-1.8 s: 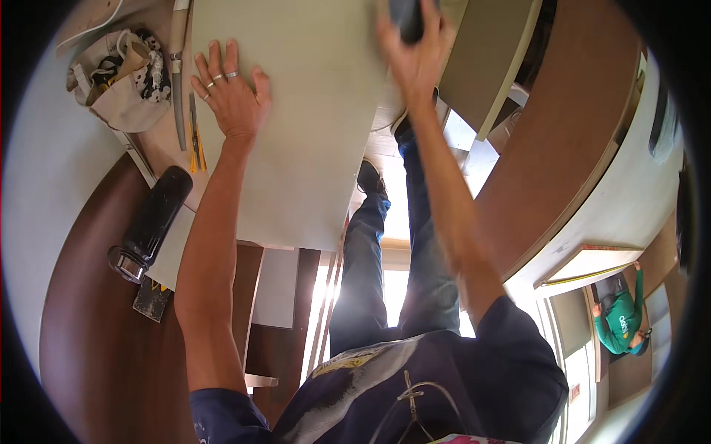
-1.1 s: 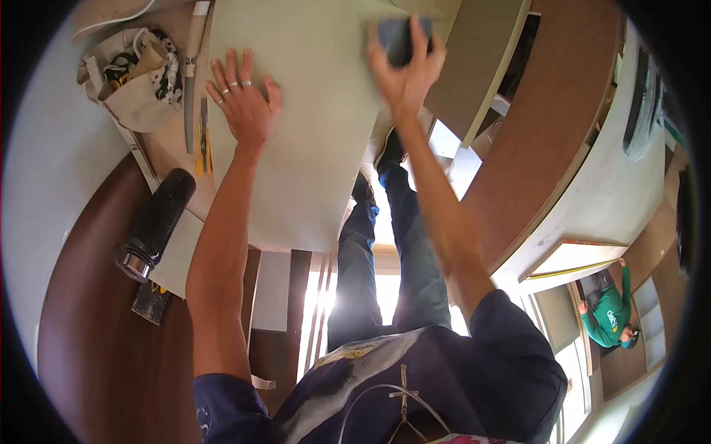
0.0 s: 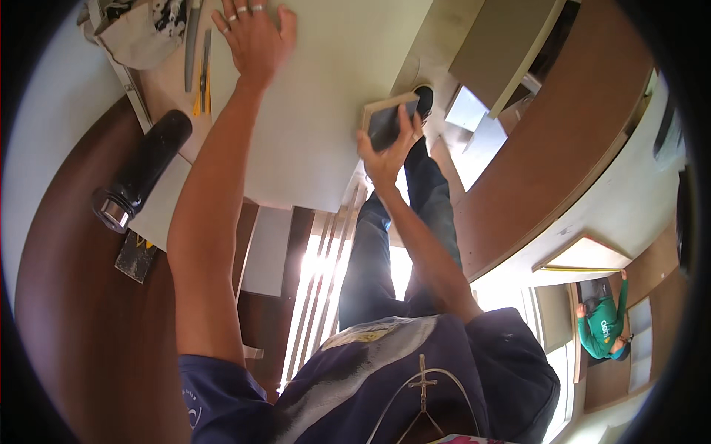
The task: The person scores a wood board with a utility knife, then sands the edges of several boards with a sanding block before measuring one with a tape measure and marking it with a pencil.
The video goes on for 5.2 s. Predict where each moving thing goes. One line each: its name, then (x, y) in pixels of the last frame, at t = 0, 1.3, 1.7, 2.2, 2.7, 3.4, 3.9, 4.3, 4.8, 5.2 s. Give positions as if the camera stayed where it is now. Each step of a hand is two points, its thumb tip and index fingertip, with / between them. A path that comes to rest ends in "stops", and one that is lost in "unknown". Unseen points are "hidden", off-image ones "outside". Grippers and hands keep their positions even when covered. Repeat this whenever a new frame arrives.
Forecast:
grey-beige laminated board: (311, 78) (293, 131) (291, 130) (317, 87) (313, 57) (311, 54) (308, 52) (306, 50) (302, 49) (305, 55)
dark sanding block: (389, 122) (379, 132) (369, 153) (406, 82) (431, 25) outside (440, 7) outside hidden hidden
left hand: (276, 13)/outside outside outside (274, 6)/outside (278, 10)/outside (276, 17)/outside unknown
right hand: (368, 99)/(415, 74) (347, 137)/(392, 116) (337, 158)/(376, 139) (356, 93)/(404, 70) (380, 33)/(431, 16) outside (385, 19)/outside (389, 3)/outside unknown

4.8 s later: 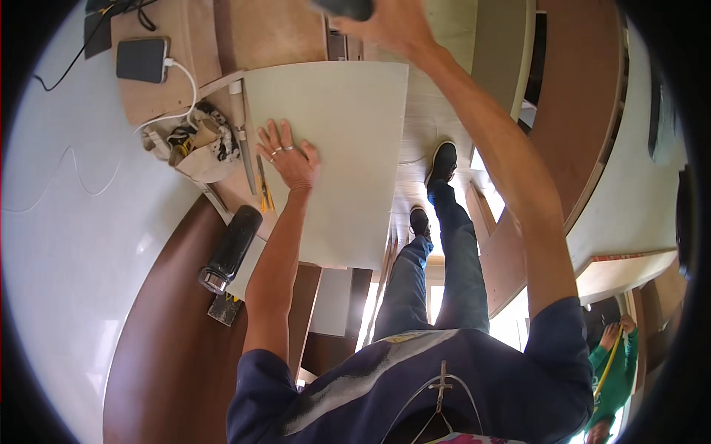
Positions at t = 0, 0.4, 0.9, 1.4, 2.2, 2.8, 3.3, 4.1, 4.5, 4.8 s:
grey-beige laminated board: (330, 161) (332, 167) (336, 159) (338, 165) (275, 233) (247, 205) (233, 166) (237, 177) (220, 170) (226, 171)
dark sanding block: (344, 7) (249, 7) (249, 7) (249, 7) (249, 7) (249, 7) (264, 7) (190, 105) (213, 110) (188, 138)
left hand: (301, 144)/(281, 124) (302, 149)/(281, 128) (308, 143)/(287, 120) (305, 136)/(284, 116) (284, 245)/(267, 215) (263, 223)/(241, 208) (254, 162)/(226, 145) (255, 158)/(225, 138) (228, 148)/(207, 136) (241, 152)/(216, 136)
right hand: (342, 21)/outside (291, 124)/(266, 111) (429, 77)/(438, 56) (383, 185)/(383, 181) (304, 278)/(299, 256) (216, 138)/(200, 100) (267, 27)/(238, 7) (184, 156)/(172, 85) (203, 157)/(183, 86) (176, 168)/(165, 100)

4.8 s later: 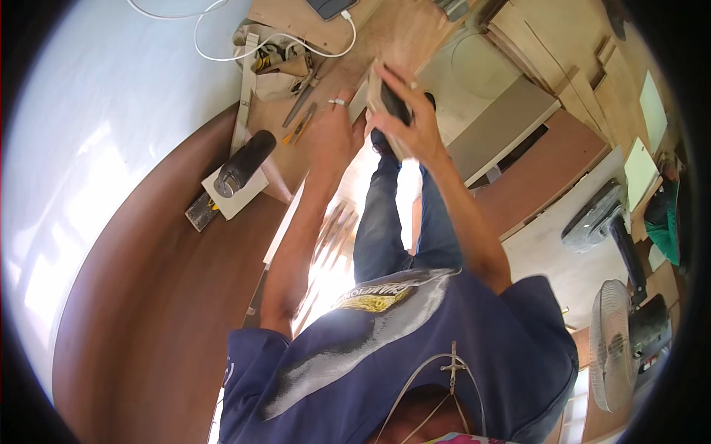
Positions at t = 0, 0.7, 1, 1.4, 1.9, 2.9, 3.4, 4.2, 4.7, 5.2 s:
grey-beige laminated board: (347, 117) (353, 127) (356, 125) (357, 121) (361, 119) (360, 127) (362, 119) stops
dark sanding block: (390, 107) (397, 107) (388, 82) (387, 78) (401, 22) (393, 28) stops
right hand: (371, 113)/(376, 65) (375, 111)/(382, 62) (371, 89)/(374, 43) (374, 99)/(375, 56) (388, 37)/(405, 11) (391, 127)/(388, 101) (385, 106)/(391, 98) (386, 97)/(388, 87) (388, 109)/(390, 93) (388, 101)/(390, 96)

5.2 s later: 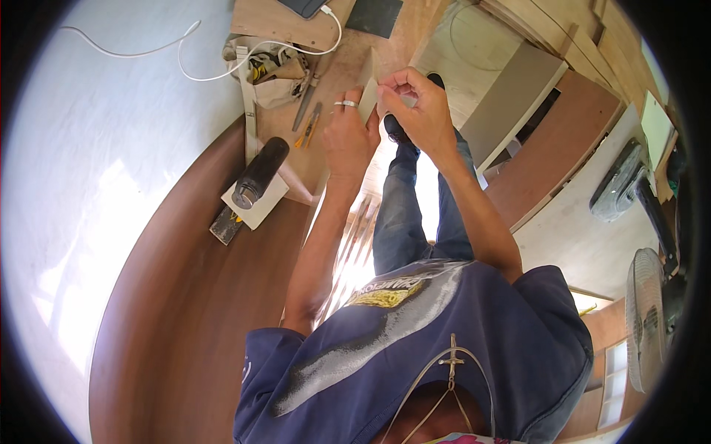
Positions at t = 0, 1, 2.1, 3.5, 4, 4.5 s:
grey-beige laminated board: (362, 115) (361, 113) (357, 112) (322, 176) stops
dark sanding block: (374, 16) (374, 16) (380, 27) (391, 96) (396, 85) (391, 63)
left hand: (375, 107)/(359, 88) (375, 109)/(357, 89) (369, 105)/(352, 89) (371, 106)/(359, 87) (375, 103)/(364, 81) (380, 103)/(372, 80)
right hand: (384, 90)/(385, 85) (386, 110)/(381, 84) (382, 26)/(398, 5) (376, 64)/(367, 41) (376, 48)/(372, 28) (371, 33)/(375, 17)

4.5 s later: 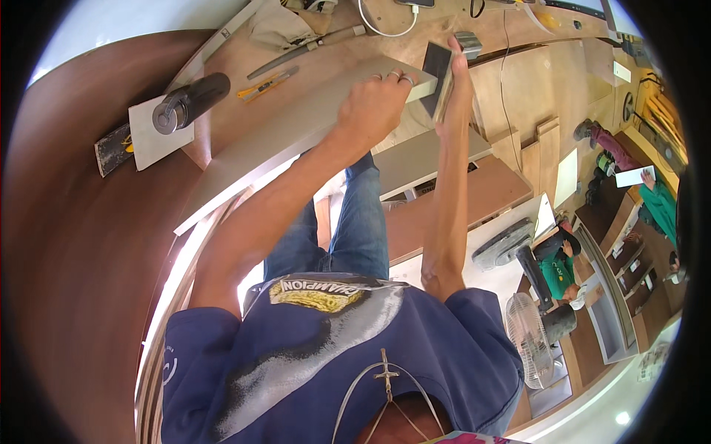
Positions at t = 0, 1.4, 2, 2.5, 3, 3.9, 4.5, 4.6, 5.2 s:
grey-beige laminated board: (287, 131) (290, 133) (292, 137) (293, 139) (299, 136) (346, 114) (348, 121) (327, 115) (280, 150)
dark sanding block: (437, 81) (440, 73) (430, 96) (432, 101) (443, 79) (402, 34) stops
left hand: (394, 101)/(405, 80) (397, 92)/(405, 70) (394, 97)/(403, 75) (393, 101)/(404, 80) (398, 100)/(409, 80) (383, 95)/(377, 71) (390, 95)/(388, 71) (388, 93)/(384, 68) (245, 208)/(239, 191)
right hand: (462, 58)/(447, 45) (459, 63)/(440, 49) (452, 73)/(441, 53) (458, 70)/(449, 50) (460, 68)/(449, 48) (418, 75)/(420, 55) (406, 95)/(430, 82) (399, 81)/(422, 68) (427, 78)/(444, 65)

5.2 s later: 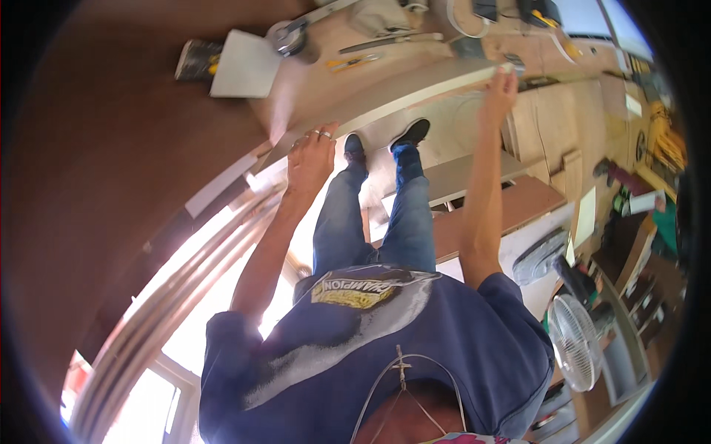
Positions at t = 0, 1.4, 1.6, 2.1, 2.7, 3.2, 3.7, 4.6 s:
grey-beige laminated board: (383, 98) (358, 113) (364, 115) (368, 117) (396, 144) (399, 132) (420, 142) (543, 195)
left hand: (334, 144)/(334, 124) (274, 180)/(264, 168) (292, 186)/(272, 174) (275, 203)/(278, 191) (324, 221)/(322, 215) (312, 221)/(314, 216) (299, 218)/(302, 211) (583, 174)/(628, 166)
right hand: (500, 69)/(509, 66) (507, 65)/(514, 62) (511, 66)/(517, 63) (493, 75)/(500, 74) (472, 162)/(444, 152) (448, 142)/(436, 141) (446, 174)/(444, 165) (516, 240)/(530, 230)

